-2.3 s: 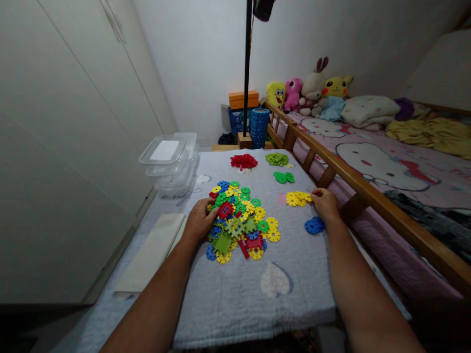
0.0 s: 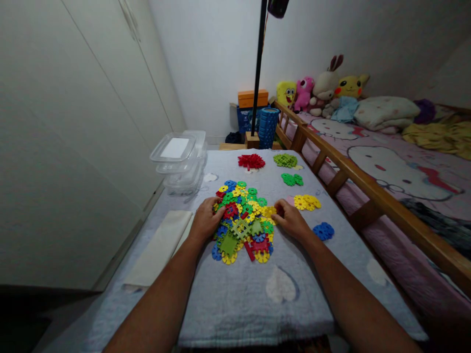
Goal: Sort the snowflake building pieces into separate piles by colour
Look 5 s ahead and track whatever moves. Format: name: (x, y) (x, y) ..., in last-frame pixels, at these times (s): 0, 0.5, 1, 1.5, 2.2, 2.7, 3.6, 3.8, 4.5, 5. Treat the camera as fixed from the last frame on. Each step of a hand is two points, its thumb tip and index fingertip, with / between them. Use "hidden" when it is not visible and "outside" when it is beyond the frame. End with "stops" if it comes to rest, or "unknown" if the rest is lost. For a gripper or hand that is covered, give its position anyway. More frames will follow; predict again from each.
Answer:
yellow snowflake piece: (270, 212) (273, 206) (294, 184) (309, 199) (307, 200) hidden hidden hidden hidden hidden
yellow snowflake piece: hidden hidden hidden hidden hidden (266, 211) (293, 193) (309, 201) (315, 204) hidden
right hand: (273, 216)/(276, 212) (277, 208)/(278, 205) (297, 186)/(296, 183) (313, 196)/(310, 194) (311, 198)/(307, 198) (267, 209)/(264, 208) (297, 191)/(295, 189) (311, 198)/(310, 198) (321, 206)/(319, 205) (313, 229)/(315, 226)

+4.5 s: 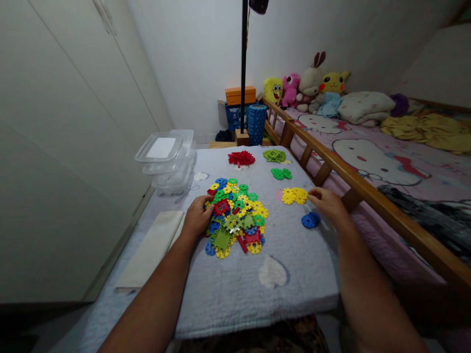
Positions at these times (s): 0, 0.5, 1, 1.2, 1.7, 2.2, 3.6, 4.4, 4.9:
yellow snowflake piece: hidden hidden (262, 211) (260, 209) (262, 207) (290, 194) hidden hidden hidden
olive green lattice square piece: (233, 225) (233, 225) (233, 225) (233, 225) (233, 225) (233, 225) (238, 207) (277, 156) (276, 155)
olive green solid square piece: (222, 239) (222, 239) (222, 239) (222, 239) (223, 228) (215, 215) (214, 214) (218, 215) (219, 215)
left hand: (213, 204)/(215, 199) (212, 201)/(214, 199) (216, 200)/(216, 195) (226, 214)/(218, 198) (231, 237)/(223, 206) (224, 213)/(216, 200) (220, 212)/(217, 204) (217, 206)/(216, 202) (218, 207)/(217, 202)
right hand: (308, 197)/(306, 196) (302, 219)/(303, 216) (277, 213)/(274, 207) (264, 212)/(263, 210) (267, 204)/(268, 206) (294, 191)/(292, 189) (241, 218)/(236, 209) (281, 156)/(284, 156) unknown

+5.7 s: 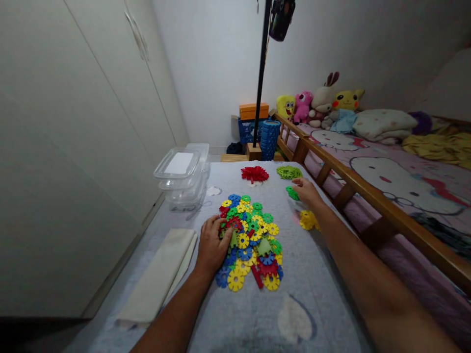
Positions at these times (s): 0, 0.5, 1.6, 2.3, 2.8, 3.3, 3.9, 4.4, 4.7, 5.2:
yellow snowflake piece: hidden (256, 220) (267, 213) (308, 216) hidden hidden hidden hidden hidden hidden
yellow snowflake piece: hidden hidden (272, 229) (272, 229) (272, 229) (272, 229) (297, 216) (314, 216) (313, 217) hidden
right hand: (291, 188)/(289, 183) (261, 221)/(257, 218) (271, 210)/(267, 208) (313, 216)/(308, 215) (291, 218)/(288, 217) (274, 233)/(271, 228) (296, 221)/(292, 212) (317, 221)/(314, 212) (316, 220)/(312, 211) (271, 252)/(268, 232)

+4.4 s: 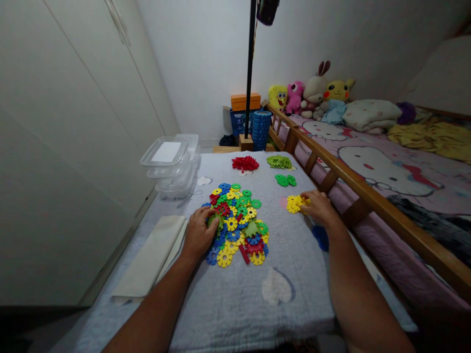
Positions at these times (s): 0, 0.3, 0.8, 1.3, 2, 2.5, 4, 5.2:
olive green toothed square piece: (251, 229) (251, 229) (251, 229) (247, 218) (246, 221) hidden (260, 202) (278, 161)
red toothed square piece: (255, 247) (255, 247) (255, 247) (255, 247) (253, 238) (250, 223) (251, 227) (251, 227)
left hand: (217, 218)/(217, 213) (217, 218)/(217, 213) (219, 218)/(218, 212) (235, 242)/(224, 210) (234, 260)/(229, 214) (236, 229)/(224, 199) (221, 214)/(217, 204) (221, 215)/(217, 205)
right hand: (303, 205)/(300, 198) (302, 205)/(299, 197) (258, 233)/(256, 216) (251, 226)/(252, 216) (253, 257)/(244, 214) (246, 227)/(243, 208) (264, 210)/(266, 198) (281, 164)/(283, 163)

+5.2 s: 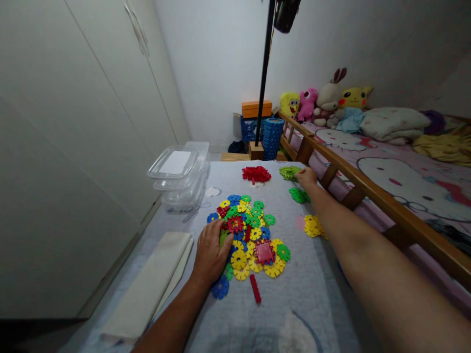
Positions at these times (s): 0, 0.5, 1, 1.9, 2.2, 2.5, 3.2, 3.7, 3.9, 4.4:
green snowflake piece: (258, 206) (258, 206) (258, 206) (265, 209) (292, 193) (302, 192) (304, 195) hidden hidden hidden
left hand: (230, 234)/(226, 222) (230, 234)/(227, 223) (230, 234)/(228, 222) (229, 238)/(225, 222) (229, 237)/(225, 221) (228, 235)/(224, 222) (222, 242)/(222, 223) (228, 237)/(224, 220) stops
right hand: (296, 176)/(298, 175) (296, 172)/(296, 172) (290, 182)/(289, 180) (270, 205)/(264, 204) (295, 191)/(290, 190) (308, 191)/(304, 190) (274, 208)/(269, 205) (264, 218)/(260, 210) (266, 216)/(266, 212) unknown

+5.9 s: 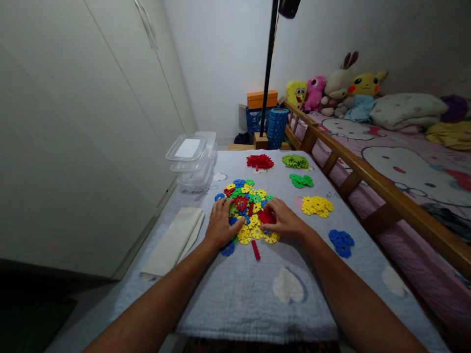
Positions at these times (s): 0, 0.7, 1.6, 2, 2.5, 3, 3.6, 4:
red toothed square piece: (266, 216) (274, 201) (268, 166) (264, 165) stops
olive green solid square piece: (233, 210) (245, 204) (242, 219) stops
left hand: (242, 218)/(235, 201) (250, 199)/(248, 186) (235, 192)/(233, 190) (235, 192)/(233, 190) (234, 191)/(232, 187) (231, 192)/(232, 185) (244, 199)/(243, 192) (251, 208)/(250, 193)
right hand: (262, 225)/(266, 215) (280, 199)/(278, 205) (271, 167)/(273, 166) (269, 168)/(273, 166) (251, 176)/(247, 175) (241, 192)/(234, 189) (261, 208)/(254, 199) (258, 214)/(259, 196)

